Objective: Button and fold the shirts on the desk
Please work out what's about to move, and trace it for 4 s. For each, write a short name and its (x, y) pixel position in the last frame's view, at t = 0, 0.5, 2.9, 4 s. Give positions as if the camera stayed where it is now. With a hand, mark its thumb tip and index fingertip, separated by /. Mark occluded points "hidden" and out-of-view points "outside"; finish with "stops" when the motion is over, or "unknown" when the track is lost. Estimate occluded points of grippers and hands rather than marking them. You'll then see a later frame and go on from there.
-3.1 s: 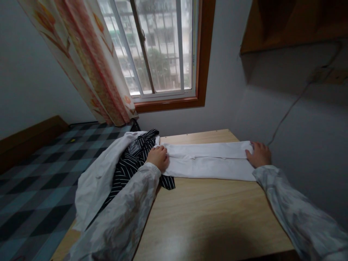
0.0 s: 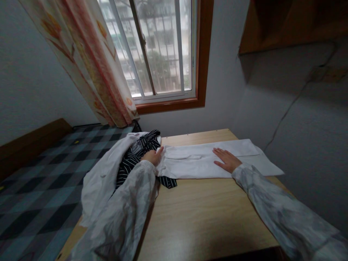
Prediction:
white collared shirt: (209, 161) (210, 161) (198, 160) (196, 160)
left hand: (163, 148)/(158, 159) (167, 168)/(162, 173) (197, 166)/(194, 155) (198, 167)/(194, 155)
right hand: (215, 162)/(212, 151) (216, 161)/(212, 151) (221, 155)/(221, 151) (209, 149)/(212, 141)

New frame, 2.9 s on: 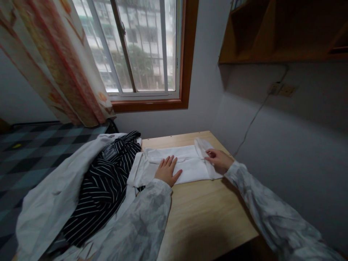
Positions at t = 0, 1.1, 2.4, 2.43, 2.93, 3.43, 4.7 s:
white collared shirt: (182, 164) (179, 164) (180, 164) (180, 164) (176, 163) stops
left hand: (181, 170)/(177, 159) (181, 171)/(178, 159) (182, 171)/(178, 160) (182, 171)/(178, 160) (200, 158)/(196, 159) (207, 151)/(203, 154) (183, 155)/(183, 155)
right hand: (204, 158)/(204, 154) (193, 152)/(195, 144) (198, 150)/(196, 146) (197, 150)/(196, 146) (209, 157)/(207, 148) (214, 156)/(213, 149) (196, 158)/(198, 148)

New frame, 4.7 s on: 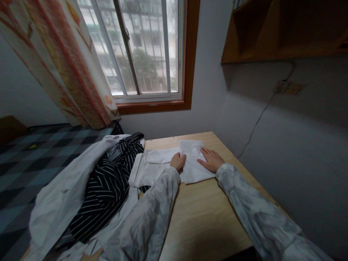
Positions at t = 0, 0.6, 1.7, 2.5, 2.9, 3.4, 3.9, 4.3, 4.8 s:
white collared shirt: (177, 162) (174, 164) (187, 163) (197, 159) (188, 165) (176, 166) (174, 167) (176, 168) (178, 172)
right hand: (198, 159)/(200, 149) (194, 150)/(198, 142) (207, 153)/(211, 155) (217, 140)/(219, 142) (198, 134)/(201, 136) (173, 147)/(174, 148) (177, 164)/(176, 154) (177, 155)/(180, 147) (175, 157)/(171, 149)

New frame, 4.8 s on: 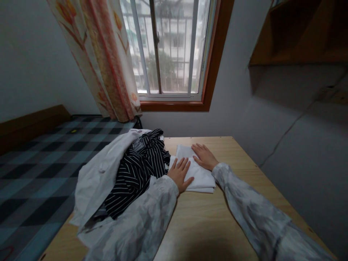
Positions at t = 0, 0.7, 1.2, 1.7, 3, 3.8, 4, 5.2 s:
white collared shirt: (195, 170) (193, 171) (202, 161) (204, 160) (202, 168) (200, 170) (201, 173) (197, 165)
left hand: (192, 177)/(191, 162) (191, 192)/(188, 168) (205, 190)/(207, 179) (200, 186)/(204, 172) (192, 162)/(187, 157) (181, 155)/(180, 156) (193, 162)/(195, 160) (191, 187)/(194, 171)
right hand: (193, 156)/(189, 147) (188, 153)/(186, 147) (220, 156)/(219, 151) (209, 169)/(205, 159) (212, 152)/(212, 153) (215, 158)/(216, 161) (217, 158)/(218, 162) (218, 166)/(210, 162)

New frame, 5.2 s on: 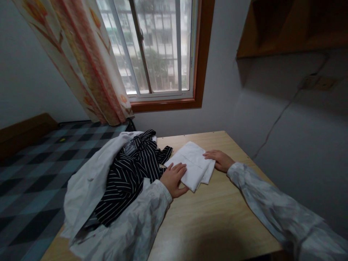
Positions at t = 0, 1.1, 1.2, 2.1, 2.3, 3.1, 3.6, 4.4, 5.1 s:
white collared shirt: (191, 164) (204, 161) (203, 162) (203, 161) (205, 162) (214, 144) (209, 152) (208, 155) (207, 154)
left hand: (186, 186)/(188, 170) (191, 166)/(192, 154) (194, 170)/(195, 159) (201, 178)/(196, 160) (197, 181)/(196, 162) (196, 172)/(195, 162) (193, 157)/(192, 155) (193, 158)/(193, 157) (194, 163)/(194, 158)
right hand: (212, 162)/(204, 159) (211, 156)/(210, 148) (210, 161)/(208, 152) (198, 166)/(195, 156) (202, 181)/(200, 162) (218, 154)/(213, 145) (212, 156)/(209, 154) (196, 139)/(196, 140) (193, 140)/(194, 140)

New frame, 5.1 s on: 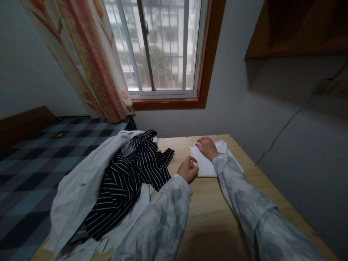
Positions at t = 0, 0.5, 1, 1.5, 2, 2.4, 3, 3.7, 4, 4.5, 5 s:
left hand: (196, 168)/(197, 164) (206, 175)/(206, 161) (199, 172)/(197, 157) (196, 151)/(192, 152) (193, 150)/(193, 153) (193, 149)/(190, 145) (191, 147)/(190, 143) (189, 148)/(188, 143) (202, 149)/(199, 138) (210, 165)/(203, 152) (198, 173)/(192, 159)
right hand: (196, 143)/(197, 143) (196, 144)/(198, 140) (226, 156)/(226, 148) (229, 161)/(230, 157) (226, 162)/(226, 155) (230, 154)/(227, 156) unknown

